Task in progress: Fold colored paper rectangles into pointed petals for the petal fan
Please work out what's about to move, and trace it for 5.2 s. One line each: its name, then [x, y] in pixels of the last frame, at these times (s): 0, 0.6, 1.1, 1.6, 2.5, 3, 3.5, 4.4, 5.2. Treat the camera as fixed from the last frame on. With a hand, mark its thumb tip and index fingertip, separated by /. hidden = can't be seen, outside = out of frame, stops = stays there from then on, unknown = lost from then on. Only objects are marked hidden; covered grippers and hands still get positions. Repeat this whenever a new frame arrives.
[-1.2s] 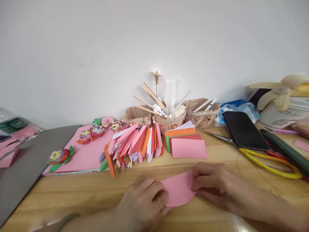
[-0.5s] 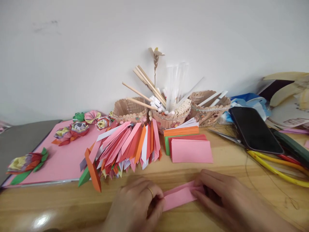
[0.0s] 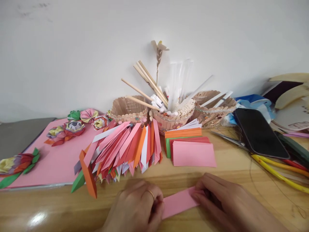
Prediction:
pink paper rectangle: [180, 202] [179, 201] [186, 201] [181, 198] [175, 197] [179, 198] [176, 199] [186, 205] [188, 207]
left hand: [152, 198]/[157, 205] [155, 195]/[158, 206] [176, 214]/[184, 210] [173, 225]/[177, 210] outside/[160, 210] outside/[160, 212] unknown
right hand: [194, 189]/[200, 202] [194, 187]/[200, 194] [206, 186]/[203, 195] outside/[177, 204] [200, 226]/[177, 196] [203, 194]/[191, 182] [197, 223]/[198, 231] outside [192, 223]/outside

